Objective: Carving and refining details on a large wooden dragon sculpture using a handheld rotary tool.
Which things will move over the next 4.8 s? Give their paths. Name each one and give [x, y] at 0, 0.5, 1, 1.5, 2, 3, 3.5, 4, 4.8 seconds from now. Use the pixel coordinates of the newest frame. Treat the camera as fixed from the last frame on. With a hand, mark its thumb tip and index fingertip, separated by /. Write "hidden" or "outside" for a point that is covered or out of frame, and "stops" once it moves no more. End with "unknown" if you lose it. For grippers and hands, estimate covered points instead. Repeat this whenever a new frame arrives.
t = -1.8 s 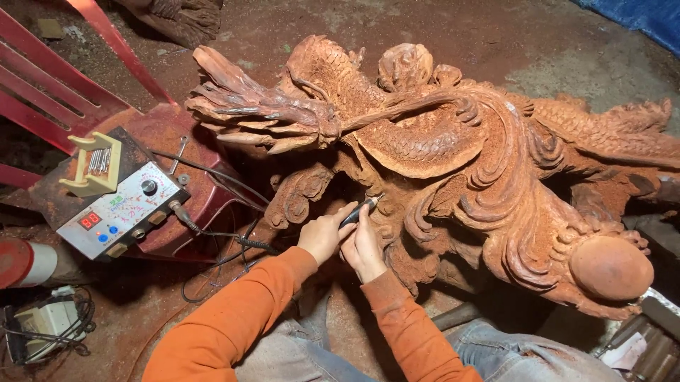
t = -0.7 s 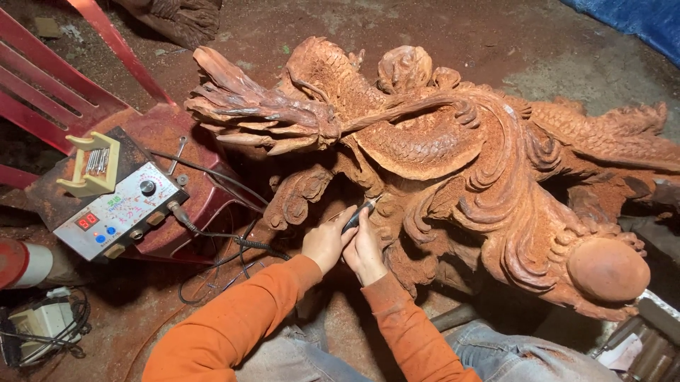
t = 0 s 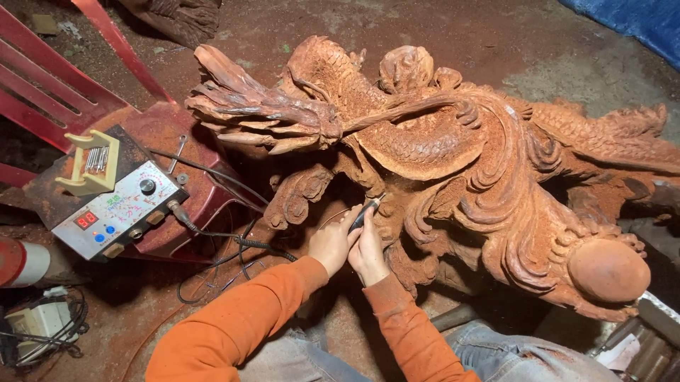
black handheld rotary carving tool: [361, 216] [351, 222] [348, 222] [348, 223] [347, 223] [345, 226] [343, 226] [344, 224] [348, 222]
left hand: [359, 230]/[359, 206] [350, 235]/[350, 214] [347, 234]/[348, 214] [344, 234]/[347, 215] [344, 235]/[346, 216] [343, 237]/[348, 217] [342, 237]/[345, 217] [342, 235]/[346, 214] [346, 233]/[348, 213]
right hand: [374, 207]/[356, 207] [363, 208]/[350, 210] [358, 208]/[345, 209] [358, 212]/[352, 208] [356, 210]/[348, 210] [358, 218]/[353, 221] [358, 217]/[352, 221] [357, 213]/[350, 216] [358, 209]/[353, 207]

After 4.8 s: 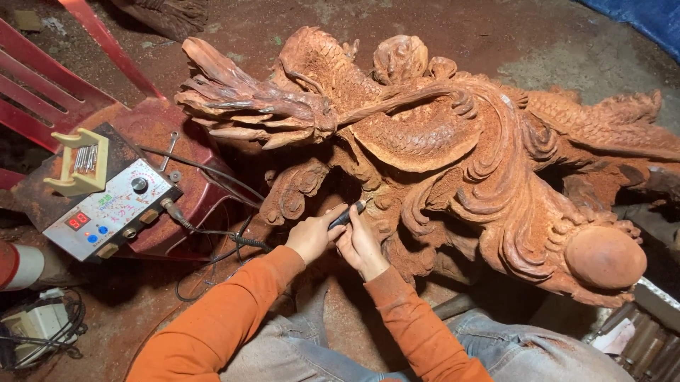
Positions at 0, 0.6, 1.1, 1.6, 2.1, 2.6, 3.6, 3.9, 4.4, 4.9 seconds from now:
right hand: [355, 204]/[349, 202] [358, 215]/[352, 217] [353, 209]/[348, 214] [352, 211]/[347, 215] [352, 213]/[347, 218] [353, 215]/[346, 217] [355, 217]/[347, 219] [352, 215]/[345, 217] [357, 215]/[347, 217] [353, 208]/[345, 210]

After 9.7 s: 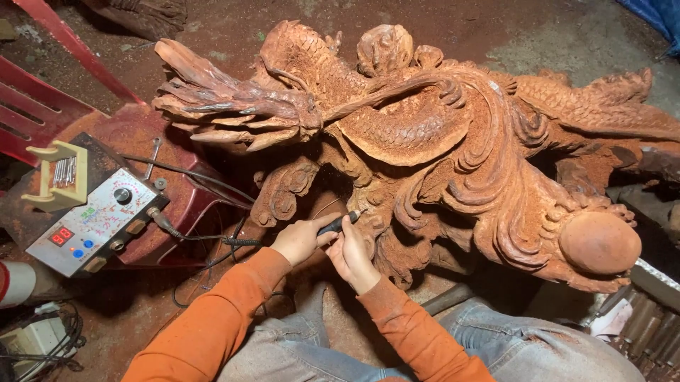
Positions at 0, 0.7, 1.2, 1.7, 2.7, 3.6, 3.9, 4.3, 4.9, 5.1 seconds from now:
black handheld rotary carving tool: [336, 225] [334, 222] [336, 221] [333, 220] [334, 218] [342, 221] [350, 214] [359, 212] stops
left hand: [334, 234]/[337, 216] [334, 231]/[336, 214] [335, 231]/[339, 213] [332, 230]/[333, 212] [335, 227]/[334, 209] [339, 231]/[344, 213] [348, 226]/[351, 203] [359, 227]/[360, 201] stops
right hand: [348, 214]/[339, 217] [347, 213]/[338, 216] [349, 215]/[338, 217] [345, 212]/[336, 216] [346, 211]/[337, 213] [353, 213]/[343, 217] [360, 206]/[351, 214] [372, 202]/[362, 210] stops

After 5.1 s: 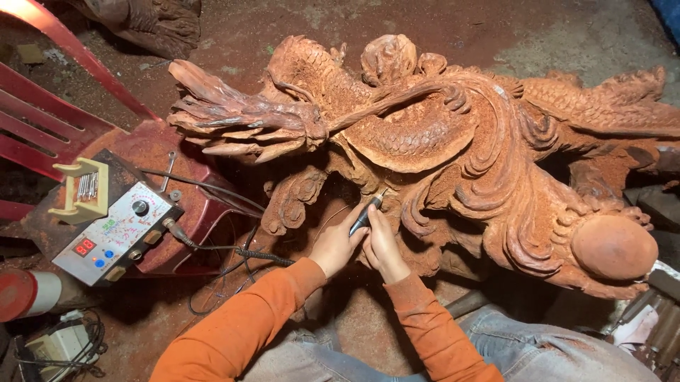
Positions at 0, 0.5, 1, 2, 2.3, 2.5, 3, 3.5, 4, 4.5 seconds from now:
black handheld rotary carving tool: [363, 215] [360, 218] [359, 219] [357, 220] [361, 219] [358, 221] [355, 222] stops
left hand: [366, 232]/[366, 205] [363, 233]/[362, 206] [364, 234]/[362, 207] [360, 235]/[359, 209] [364, 234]/[365, 208] [360, 236]/[361, 211] [355, 234]/[358, 210] [351, 236]/[353, 212] stops
right hand: [374, 204]/[366, 213] [371, 206]/[365, 216] [371, 209]/[363, 219] [367, 208]/[363, 217] [372, 208]/[367, 216] [367, 210]/[364, 218] [369, 210]/[366, 218] [366, 213]/[362, 219] [367, 213]/[361, 216] [360, 213]/[356, 219]

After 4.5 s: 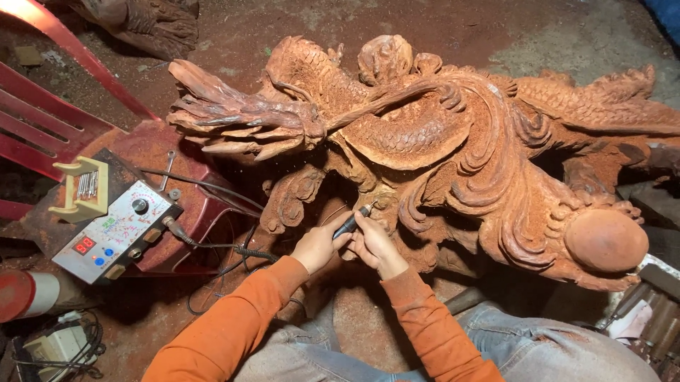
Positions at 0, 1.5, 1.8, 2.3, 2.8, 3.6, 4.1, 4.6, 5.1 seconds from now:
black handheld rotary carving tool: [350, 224] [355, 227] [354, 225] [360, 223] [357, 225] [354, 229] [355, 237] [341, 243] [314, 253]
left hand: [351, 237]/[352, 213] [355, 240]/[356, 218] [356, 236]/[357, 212] [359, 237]/[360, 213] [358, 239]/[360, 215] [354, 243]/[355, 218] [361, 253]/[358, 221] [346, 261]/[342, 225] [315, 272]/[311, 238]
right hand: [359, 212]/[355, 218] [365, 218]/[361, 224] [367, 213]/[363, 219] [372, 212]/[366, 216] [370, 215]/[364, 219] [366, 217]/[361, 225] [361, 217]/[354, 230] [353, 223]/[347, 233] [325, 234]/[323, 246]

